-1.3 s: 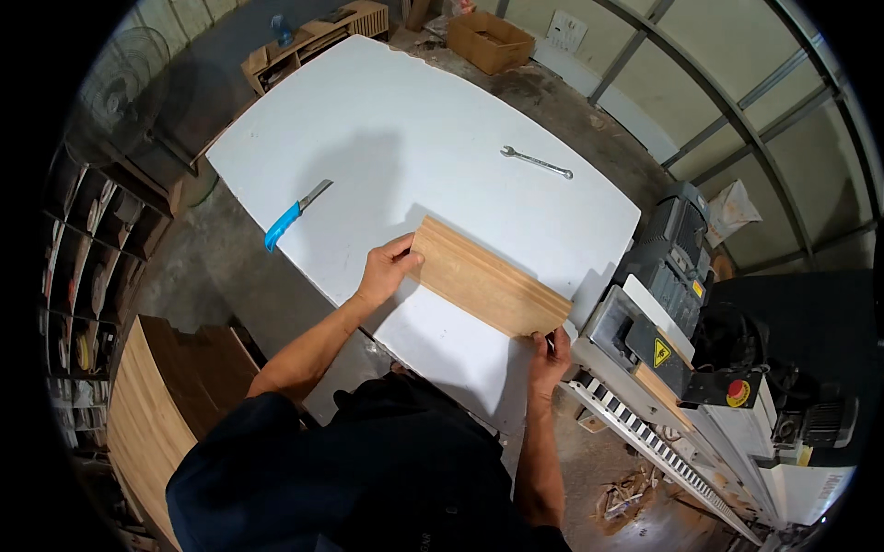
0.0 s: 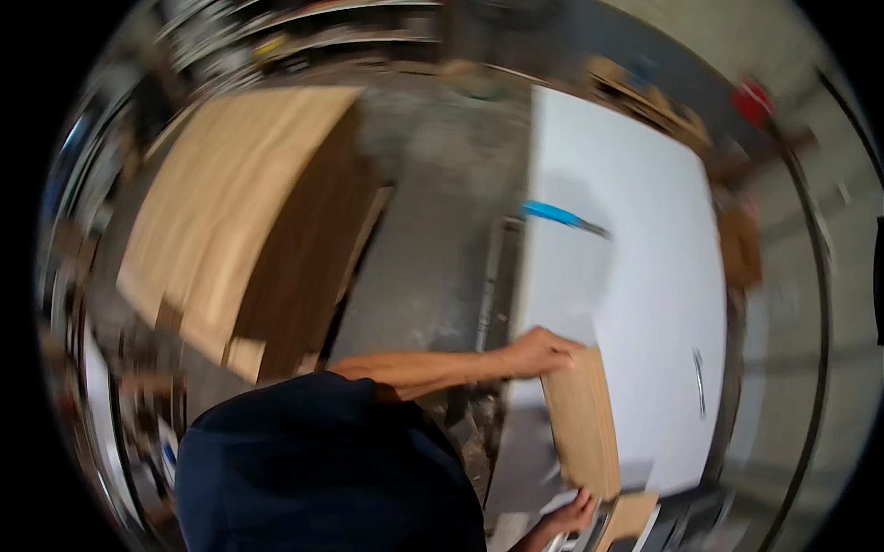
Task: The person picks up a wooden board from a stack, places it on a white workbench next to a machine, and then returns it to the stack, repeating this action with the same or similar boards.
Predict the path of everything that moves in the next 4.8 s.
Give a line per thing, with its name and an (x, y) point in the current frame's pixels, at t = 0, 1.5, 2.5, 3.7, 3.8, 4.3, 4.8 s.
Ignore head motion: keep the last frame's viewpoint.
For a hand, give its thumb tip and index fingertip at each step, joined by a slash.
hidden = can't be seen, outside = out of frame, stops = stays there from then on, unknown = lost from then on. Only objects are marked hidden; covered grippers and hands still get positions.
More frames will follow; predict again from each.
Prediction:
small bundle of wooden boards: (583, 421) (226, 338) (235, 331) (221, 322) stops
left hand: (570, 364)/(581, 351) (205, 334)/(198, 337) (218, 330)/(225, 336) (228, 347)/(248, 342) (228, 353)/(244, 347) (256, 382)/(268, 390) (227, 375)/(243, 379)
right hand: (587, 490)/(591, 488) (262, 352)/(264, 353) (269, 343)/(268, 348) (390, 417)/(390, 418) (419, 435)/(414, 436) (496, 468)/(483, 468) (323, 399)/(325, 400)

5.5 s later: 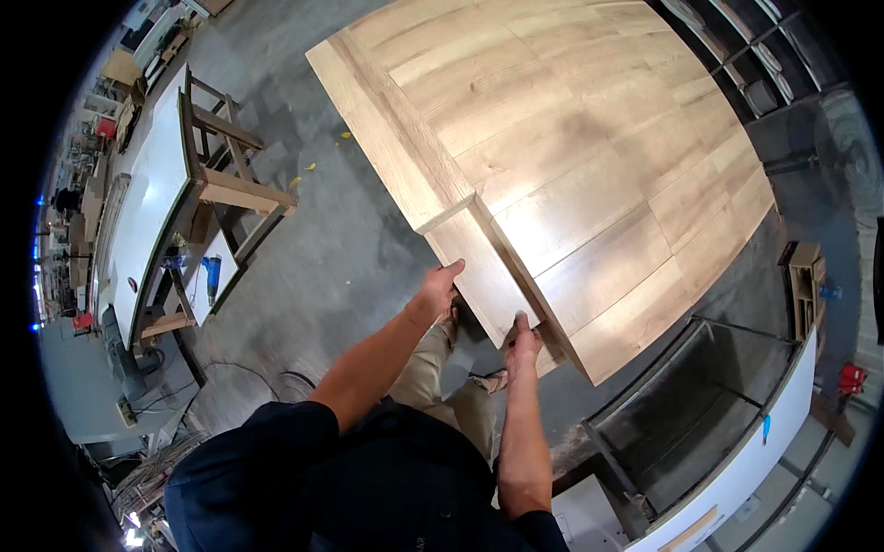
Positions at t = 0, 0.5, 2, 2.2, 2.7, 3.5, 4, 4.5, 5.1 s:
small bundle of wooden boards: (482, 276) (480, 279) (500, 308) (510, 315) stops
tall stack of wooden boards: (417, 166) (417, 166) (417, 166) (417, 166) (410, 170) (406, 171) (417, 185) (420, 190) (428, 199)
left hand: (461, 261)/(463, 262) (457, 264)/(456, 265) (473, 306)/(468, 305) (383, 233)/(386, 238) (373, 175)/(380, 175) (370, 146)/(383, 151) (375, 154)/(385, 160) (380, 156)/(389, 162) (380, 169)/(389, 172)
right hand: (521, 313)/(525, 315) (515, 317)/(518, 321) (548, 348)/(550, 348) (527, 352)/(545, 350) (458, 268)/(455, 262) (436, 253)/(436, 240) (441, 268)/(444, 254) (439, 268)/(443, 253) (441, 283)/(446, 273)

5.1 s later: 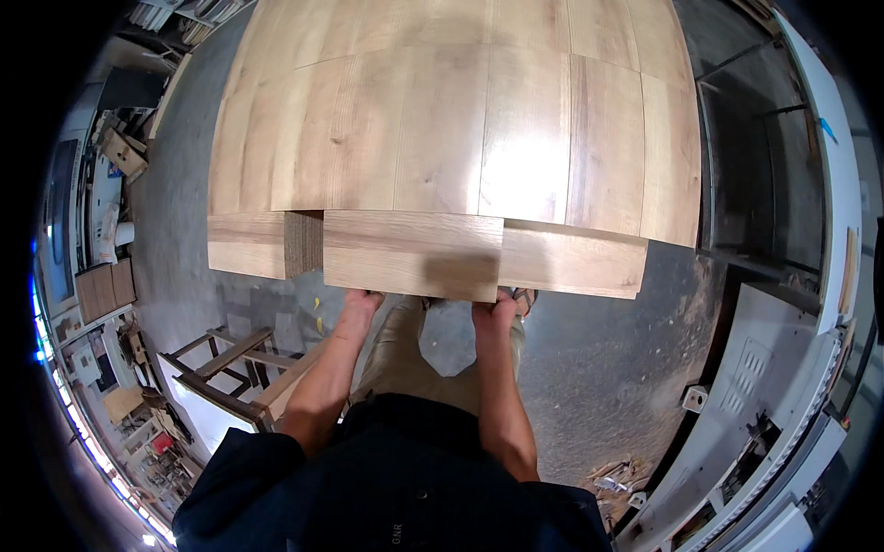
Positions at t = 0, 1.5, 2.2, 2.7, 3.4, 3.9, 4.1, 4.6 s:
tall stack of wooden boards: (247, 243) (247, 243) (247, 243) (247, 243) (261, 244) (270, 244) (276, 245) (292, 242)
left hand: (357, 263)/(365, 257) (379, 268)/(373, 253) (383, 270)/(379, 257) (381, 267)/(377, 254) (265, 263)/(264, 247) (264, 256)/(264, 244) (269, 256)/(270, 246) (290, 263)/(290, 246)
right hand: (494, 288)/(489, 277) (651, 252)/(645, 265) (650, 251)/(642, 260) (654, 249)/(646, 253) (362, 276)/(374, 260) (357, 270)/(359, 257) (366, 270)/(370, 259) (399, 261)/(395, 258)

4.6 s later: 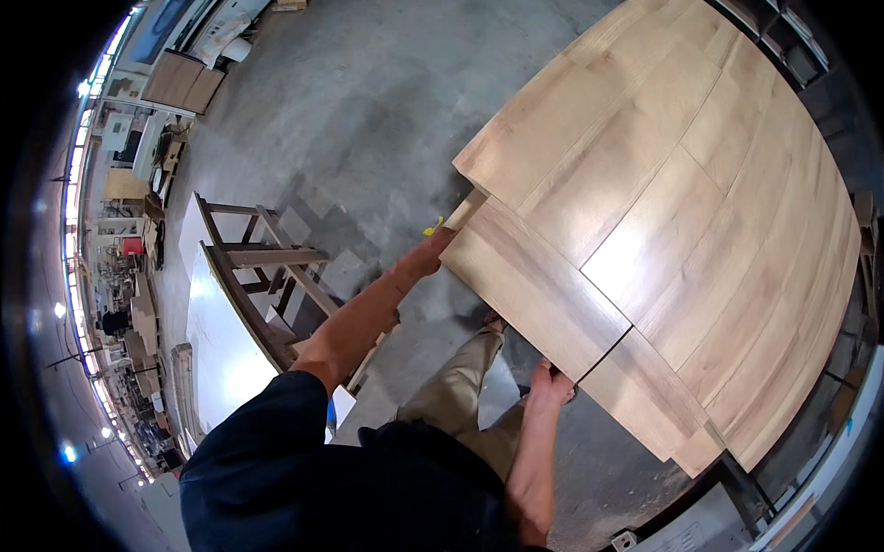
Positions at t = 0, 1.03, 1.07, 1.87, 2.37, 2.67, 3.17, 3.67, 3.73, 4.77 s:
small bundle of wooden boards: (698, 450) (698, 450) (698, 450) (695, 445) (696, 442) (694, 444) (682, 432) (700, 453) stops
tall stack of wooden boards: (532, 286) (472, 239) (469, 238) (474, 240) (491, 259) (516, 275) stops
left hand: (447, 255)/(462, 240) (413, 213)/(423, 211) (412, 210)/(422, 208) (399, 186)/(411, 188) (404, 188)/(418, 189) (409, 254)/(436, 261) (484, 306)/(514, 277) (575, 408)/(568, 411) (600, 441)/(595, 435) (809, 497)/(814, 480)
right hand: (580, 356)/(574, 347) (668, 463)/(668, 463) (678, 468)/(680, 469) (704, 448)/(697, 449) (706, 446)/(699, 448) (707, 445)/(697, 451) (701, 431)/(693, 429) (661, 503)/(656, 500) (648, 511)/(641, 509) (767, 539)/(757, 542)

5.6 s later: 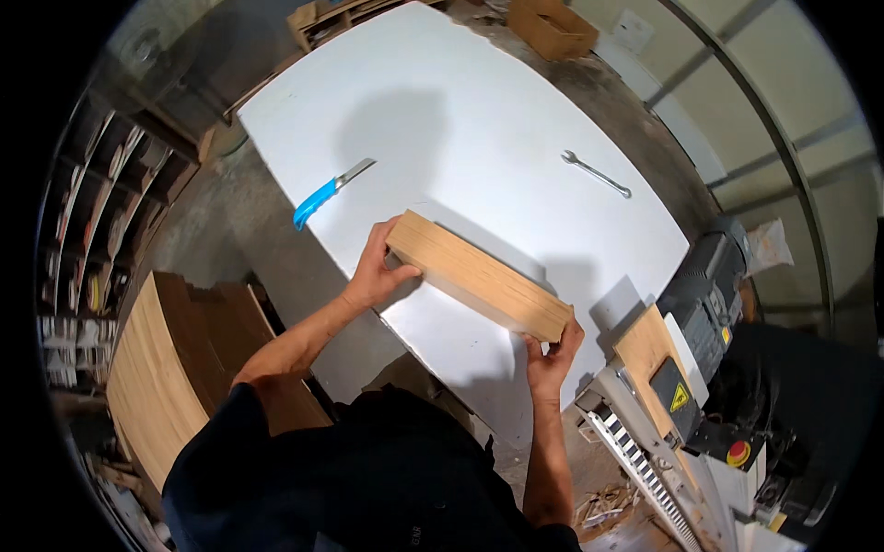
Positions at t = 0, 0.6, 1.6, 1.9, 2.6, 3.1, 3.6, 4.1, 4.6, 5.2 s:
small bundle of wooden boards: (478, 277) (462, 318) (307, 540) (285, 525) (275, 522) stops
light wooden board: (645, 359) (645, 359) (645, 359) (645, 359) (645, 359) (645, 359) (645, 359) (645, 359) (476, 380) (337, 511)
left hand: (421, 269)/(410, 217) (409, 321)/(385, 269) (298, 537)/(292, 532) (276, 515)/(271, 510) (276, 519)/(278, 511) (292, 524)/(283, 511) (312, 522)/(323, 506) (369, 490)/(377, 490) (442, 413)/(449, 396) (339, 523)/(334, 513)
right hand: (530, 336)/(572, 309) (559, 333)/(553, 319) (327, 498)/(322, 489) (311, 495)/(312, 485) (294, 487)/(297, 486) (305, 492)/(309, 484) (470, 446)/(472, 439) (554, 292)/(586, 274) (498, 441)/(494, 422) (383, 485)/(380, 472)

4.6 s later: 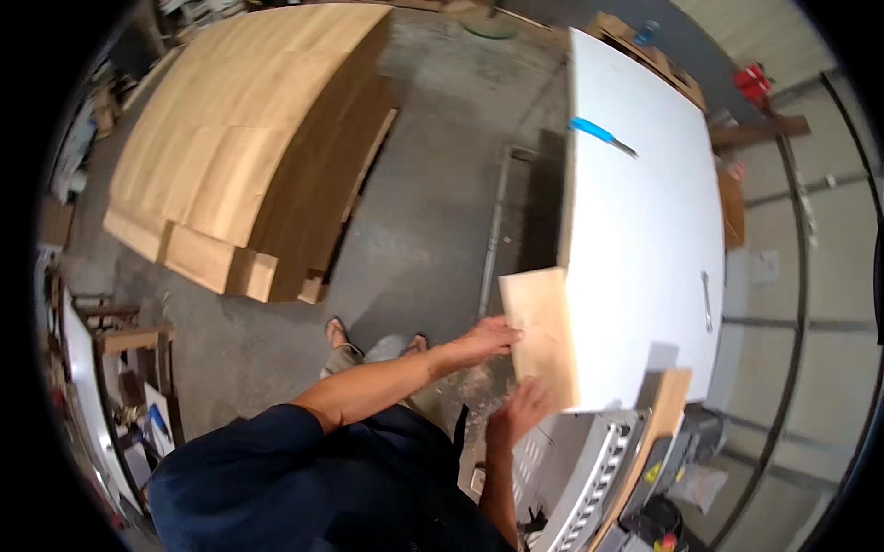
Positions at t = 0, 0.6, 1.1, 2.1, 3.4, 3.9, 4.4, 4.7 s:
light wooden board: (540, 339) (296, 314) (206, 259) (194, 254) (194, 254) (194, 254) hidden hidden
light wooden board: (664, 417) (664, 417) (664, 417) (664, 417) (502, 336) (164, 313) (134, 275) (131, 276)
left hand: (520, 331)/(526, 327) (277, 327)/(282, 314) (213, 275)/(209, 270) (199, 282)/(192, 273) (507, 330)/(513, 326) (250, 300)/(256, 293) (211, 268)/(204, 268) (209, 268)/(200, 271)
right hand: (511, 398)/(529, 379) (367, 341)/(375, 329) (265, 262)/(267, 259) (398, 290)/(394, 288) (498, 391)/(531, 381) (328, 307)/(329, 299) (261, 260)/(265, 259) (253, 266)/(257, 259)

